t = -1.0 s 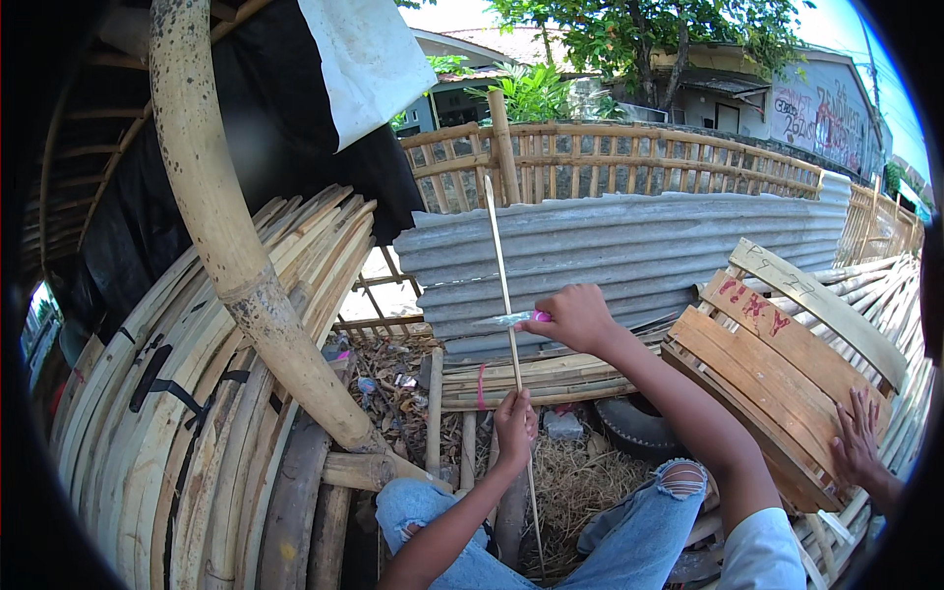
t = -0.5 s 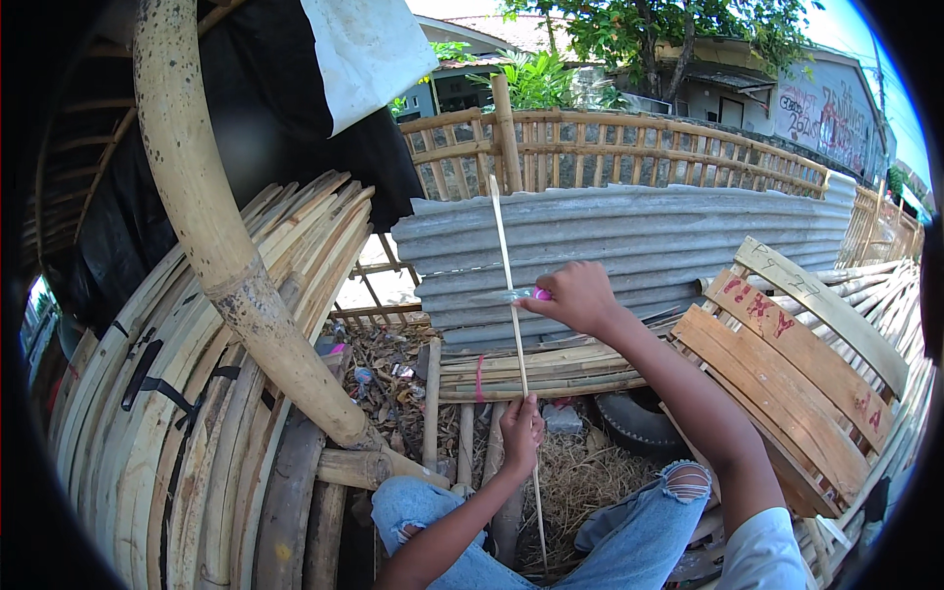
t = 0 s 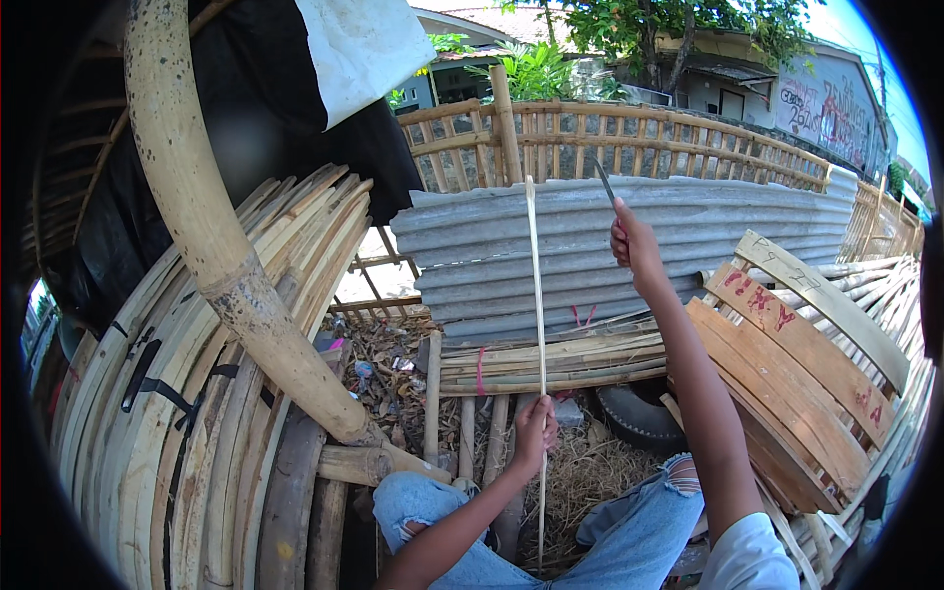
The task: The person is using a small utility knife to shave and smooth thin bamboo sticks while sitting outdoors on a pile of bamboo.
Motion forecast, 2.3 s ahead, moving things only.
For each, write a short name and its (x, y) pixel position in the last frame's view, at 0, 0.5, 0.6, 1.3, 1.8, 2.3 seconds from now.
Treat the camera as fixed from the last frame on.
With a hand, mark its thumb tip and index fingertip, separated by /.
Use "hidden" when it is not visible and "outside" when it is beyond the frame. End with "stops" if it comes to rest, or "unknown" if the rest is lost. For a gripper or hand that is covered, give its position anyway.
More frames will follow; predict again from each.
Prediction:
thin bamboo stick: (541, 358) (504, 360) (509, 352) (526, 329) (525, 339) (509, 323)
small knife with pink handle: (612, 198) (555, 470) (557, 460) (545, 383) (548, 317) (517, 338)
left hand: (542, 397)/(549, 415) (497, 365)/(528, 373) (500, 371)/(524, 371) (535, 391)/(536, 392) (526, 381)/(535, 393) (509, 360)/(520, 369)
right hand: (613, 204)/(622, 242) (528, 490)/(549, 491) (524, 478)/(546, 481) (553, 392)/(576, 386) (546, 333)/(572, 337) (517, 350)/(543, 340)

